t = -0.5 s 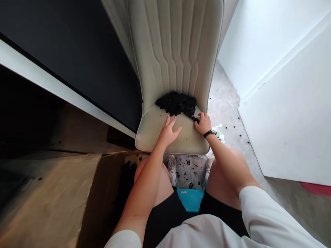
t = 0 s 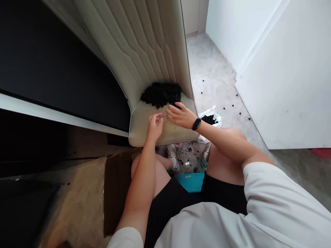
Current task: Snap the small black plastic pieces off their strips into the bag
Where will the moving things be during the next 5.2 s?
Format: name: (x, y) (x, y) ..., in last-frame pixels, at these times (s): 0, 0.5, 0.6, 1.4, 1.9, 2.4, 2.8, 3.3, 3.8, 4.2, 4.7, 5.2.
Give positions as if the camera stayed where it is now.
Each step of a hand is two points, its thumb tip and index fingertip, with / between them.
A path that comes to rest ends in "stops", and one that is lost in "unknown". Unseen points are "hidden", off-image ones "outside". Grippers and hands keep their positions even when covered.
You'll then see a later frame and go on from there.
strip of black plastic pieces: hidden hidden hidden (173, 94) (167, 117) (175, 116) (176, 116) (171, 118) (175, 118) (180, 116) (185, 115) (182, 113)
left hand: (162, 118)/(162, 113) (163, 110)/(161, 105) (161, 109)/(159, 104) (160, 111)/(158, 105) (174, 116)/(175, 117) (172, 118)/(178, 130) (170, 121)/(172, 133) (165, 117)/(174, 131) (175, 125)/(179, 129) (177, 128)/(176, 138) (180, 135)/(174, 144) (175, 137)/(178, 127)
right hand: (172, 118)/(166, 118) (170, 114)/(165, 114) (171, 112)/(168, 112) (171, 87)/(176, 94) (167, 87)/(172, 97) (181, 84)/(192, 98) (188, 79)/(193, 94) (177, 89)/(181, 100) (175, 88)/(182, 97) (198, 69)/(197, 85) (200, 65)/(202, 81) (193, 74)/(200, 86)

